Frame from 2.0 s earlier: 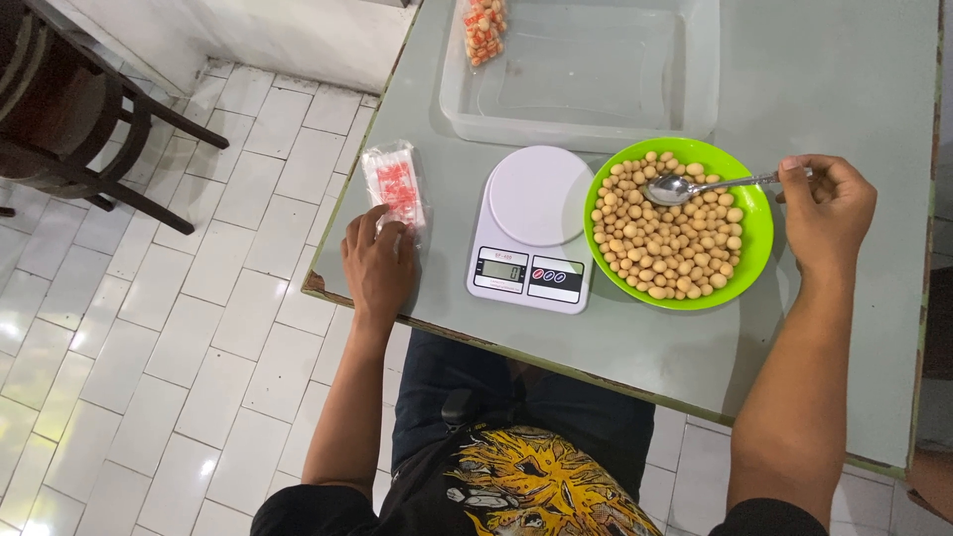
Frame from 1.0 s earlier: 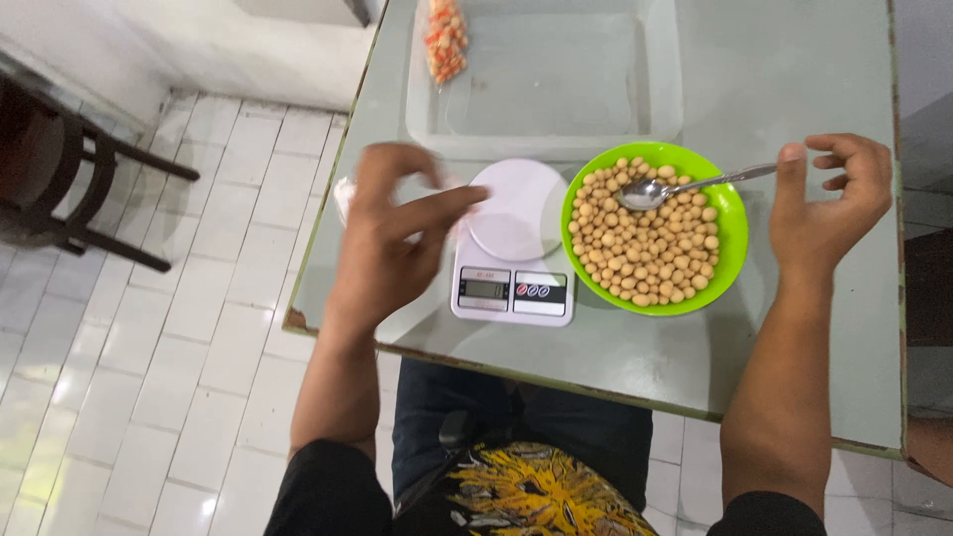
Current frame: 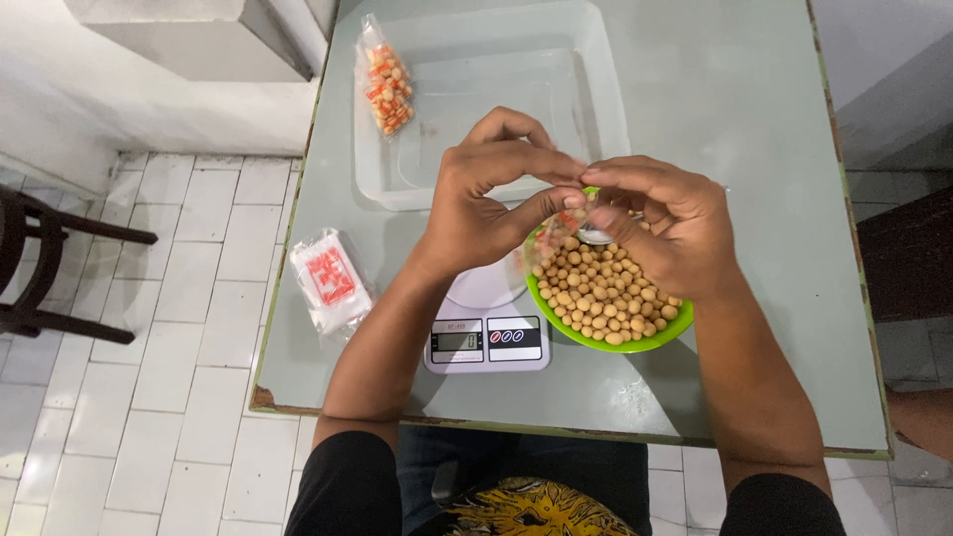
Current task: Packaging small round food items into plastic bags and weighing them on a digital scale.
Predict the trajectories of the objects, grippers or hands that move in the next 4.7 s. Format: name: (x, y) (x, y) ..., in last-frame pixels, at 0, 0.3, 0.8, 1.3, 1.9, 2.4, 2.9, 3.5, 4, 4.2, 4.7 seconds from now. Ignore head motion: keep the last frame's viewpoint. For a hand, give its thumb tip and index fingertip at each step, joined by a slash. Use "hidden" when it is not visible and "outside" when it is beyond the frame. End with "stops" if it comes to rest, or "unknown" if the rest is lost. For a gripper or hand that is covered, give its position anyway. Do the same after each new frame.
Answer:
metal spoon: (652, 216) (652, 216) (652, 216) (652, 216) (652, 216) (652, 216) (652, 216) (660, 208) (691, 201) (682, 206) (678, 216)
small clear plastic bag with red print: (554, 234) (564, 243) (595, 228) (582, 223) (571, 225) (571, 232) (564, 215) (562, 218) (565, 223) stops
left hand: (583, 191)/(584, 175) (602, 202)/(598, 172) (601, 242)/(593, 105) (617, 244)/(621, 217) (564, 244)/(568, 205) (554, 226)/(563, 219) (564, 221)/(557, 218) (555, 228)/(555, 219) (548, 234)/(545, 228) (547, 234)/(543, 229) (559, 248)/(569, 219)
right hand: (592, 212)/(588, 179) (595, 216)/(602, 178) (631, 187)/(636, 183) (620, 215)/(617, 214) (619, 226)/(575, 217) (622, 243)/(556, 243) (685, 190)/(640, 170) (704, 192)/(703, 199) (730, 197)/(718, 198) (720, 187)/(701, 196) (718, 193)/(696, 205)

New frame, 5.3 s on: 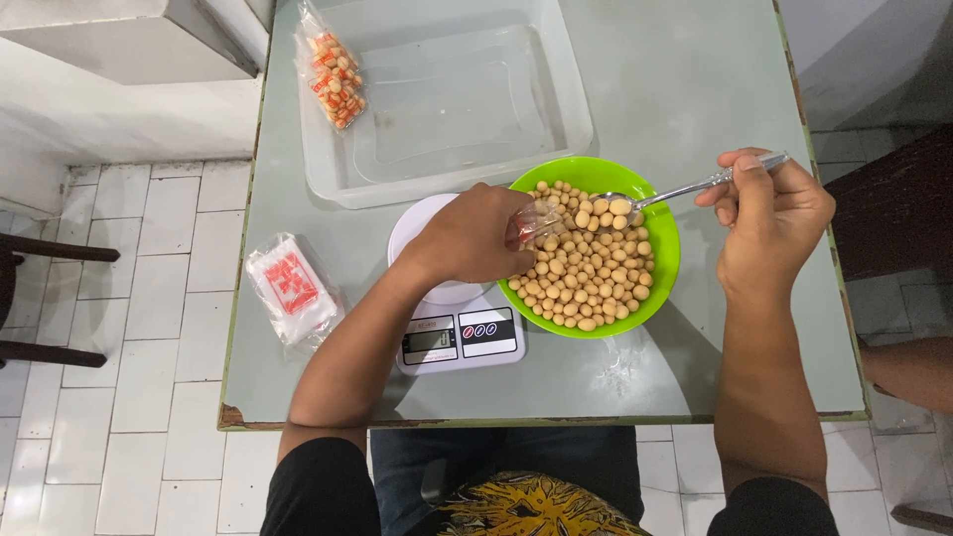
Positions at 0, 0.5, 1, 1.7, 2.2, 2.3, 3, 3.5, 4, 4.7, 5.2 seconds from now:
metal spoon: (677, 192) (631, 207) (663, 175) (644, 191) (685, 183) (687, 180) (659, 194) (697, 163) (633, 177) (682, 183) (653, 181)
left hand: (526, 257)/(514, 248) (552, 259)/(547, 244) (536, 243)/(528, 230) (534, 244)/(533, 220) (539, 252)/(538, 234) (542, 256)/(544, 234) (566, 259)/(576, 223) (578, 223)/(548, 213) (562, 233)/(559, 210) (554, 244)/(551, 216) (569, 249)/(564, 211)
right hand: (745, 160)/(722, 175) (696, 200)/(681, 191) (708, 159)/(695, 158) (681, 162)/(663, 171) (752, 151)/(724, 169) (756, 143)/(729, 169) (718, 197)/(702, 189) (775, 145)/(746, 150) (669, 166)/(653, 172) (751, 149)/(725, 168) (725, 149)/(698, 156)

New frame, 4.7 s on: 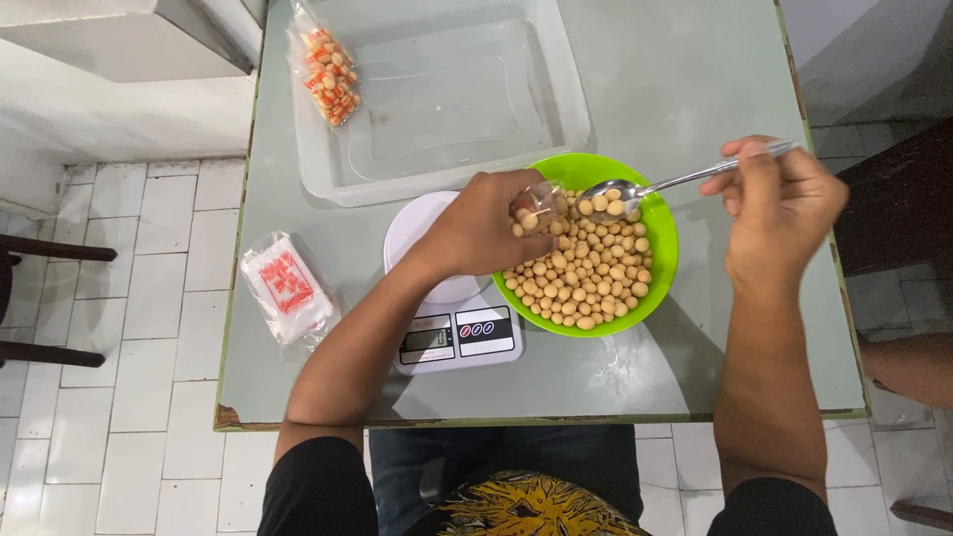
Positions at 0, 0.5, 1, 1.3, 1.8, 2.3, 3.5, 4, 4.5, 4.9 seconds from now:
metal spoon: (681, 180) (650, 178) (707, 158) (654, 164) (636, 171) (643, 176) (682, 178) (665, 180) (675, 136) (706, 143)
small clear plastic bag with red print: (533, 213) (537, 217) (517, 203) (510, 194) (518, 200) (521, 200) (521, 201) (524, 206) (527, 208) (518, 201)
left hand: (551, 242)/(548, 214) (566, 248)/(561, 209) (573, 213)/(546, 198) (566, 199)/(531, 190) (545, 216)/(543, 173) (547, 221)/(545, 178) (562, 218)/(545, 174) (561, 225)/(546, 178) (565, 228)/(552, 181) (569, 214)/(535, 189)
right hand: (750, 145)/(724, 165) (723, 145)/(696, 152) (784, 134)/(758, 139) (699, 145)/(683, 146) (685, 144)/(662, 154) (695, 148)/(674, 158) (735, 147)/(715, 161) (717, 140)/(695, 155) (753, 76)/(720, 100) (797, 107)/(762, 123)

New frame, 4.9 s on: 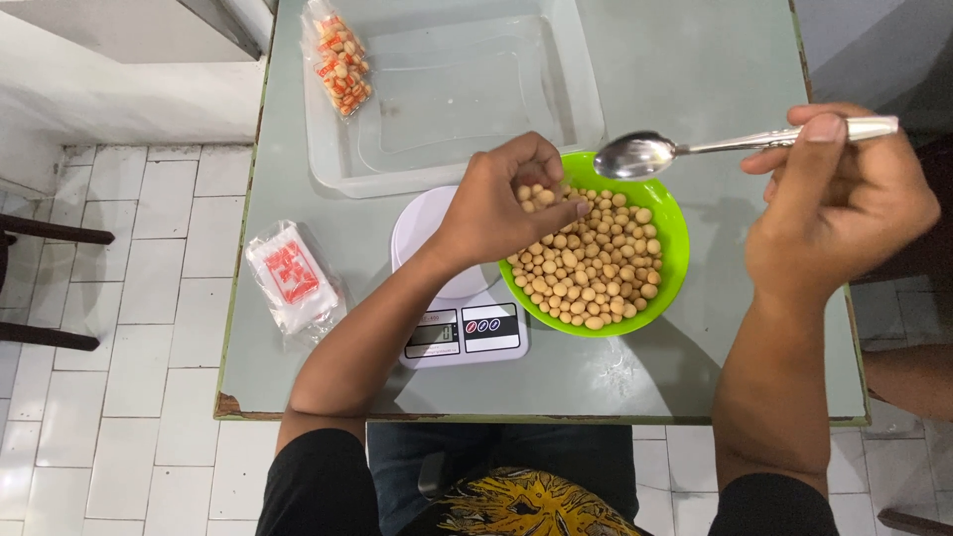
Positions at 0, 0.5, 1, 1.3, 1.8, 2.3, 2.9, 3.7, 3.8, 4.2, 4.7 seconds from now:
metal spoon: (730, 144) (624, 209) (658, 193) stops
green bowl of round snacks: (594, 244) (594, 244) (604, 241) (650, 215) stops
small clear plastic bag with red print: (536, 197) (483, 192) (462, 196) (456, 215) (467, 259) (451, 263) (443, 239) (441, 249) stops
left hand: (587, 211)/(554, 185) (539, 163)/(507, 152) (529, 180)/(495, 129) (499, 199)/(508, 111) (472, 263)/(562, 187) (403, 237)/(528, 203) (420, 268)/(414, 215) (381, 201)/(368, 180) (381, 200)/(369, 183) (385, 203)/(372, 183) (377, 197)/(364, 178)
right hand: (828, 111)/(788, 126) (674, 181)/(672, 211) (681, 205)/(676, 217) (731, 191)/(729, 202) (497, 264)/(497, 200) (472, 229)/(484, 228) (475, 199)/(470, 203) (468, 212)/(471, 209) (467, 208)/(471, 205) (471, 204)/(469, 206) (473, 196)/(467, 182)

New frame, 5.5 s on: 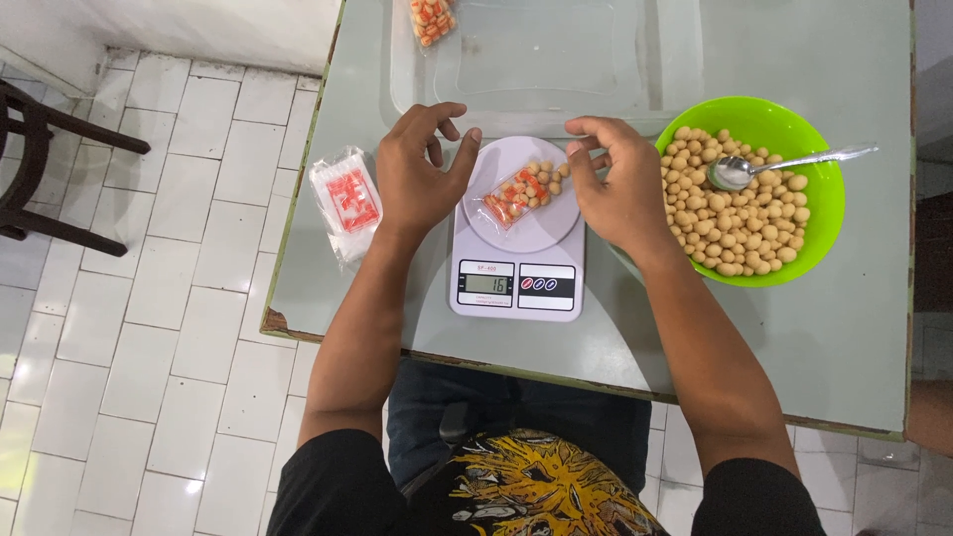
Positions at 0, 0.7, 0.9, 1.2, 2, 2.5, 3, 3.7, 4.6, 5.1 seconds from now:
metal spoon: (788, 162) (788, 162) (788, 162) (788, 162) (788, 162) (788, 162) (853, 156) (838, 157) (914, 111) (830, 140)
green bowl of round snacks: (746, 191) (746, 191) (746, 191) (746, 191) (727, 196) (687, 199) stops
small clear plastic bag with red print: (521, 194) (518, 194) (518, 190) (512, 172) (563, 177) (568, 156) (581, 180) (640, 196) (680, 166) (672, 175)
left hand: (469, 131)/(462, 109) (515, 226)/(522, 167) (525, 223)/(525, 159) (544, 221)/(512, 109) (596, 201)/(576, 185) (597, 171)/(586, 142) (608, 205)/(604, 164) (660, 233)/(657, 172) (705, 193)/(688, 146) (687, 201)/(675, 154)
right hand: (574, 147)/(567, 129) (557, 178)/(554, 167) (552, 163)/(543, 154) (538, 165)/(515, 174) (823, 155)/(814, 163) (780, 145)/(761, 152) (879, 150)/(842, 159) (869, 140)/(836, 147) outside/(890, 106) (863, 104)/(813, 136)

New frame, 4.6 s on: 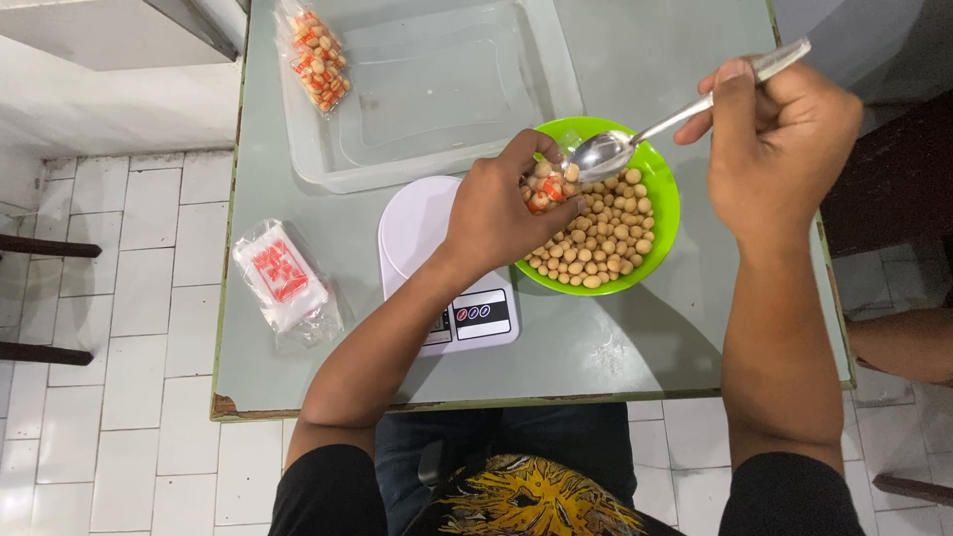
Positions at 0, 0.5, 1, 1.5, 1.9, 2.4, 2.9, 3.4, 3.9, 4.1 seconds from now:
metal spoon: (677, 116) (636, 148) (695, 143) (654, 168) (656, 167) (673, 167) stops
small clear plastic bag with red print: (548, 185) (550, 192) (490, 188) (426, 217) (429, 225) (553, 197) (546, 182) (544, 194) (539, 190) (482, 197)
left hand: (579, 204)/(553, 164) (572, 212)/(549, 172) (526, 205)/(501, 173) (439, 214)/(435, 206) (446, 229)/(438, 178) (546, 212)/(558, 183) (550, 199)/(554, 186) (553, 216)/(555, 189) (556, 195)/(561, 180) (512, 180)/(503, 184)
right hand: (740, 63)/(702, 100) (683, 101)/(657, 135) (755, 112)/(729, 134) (701, 143)/(684, 154) (704, 141)/(686, 153) stops

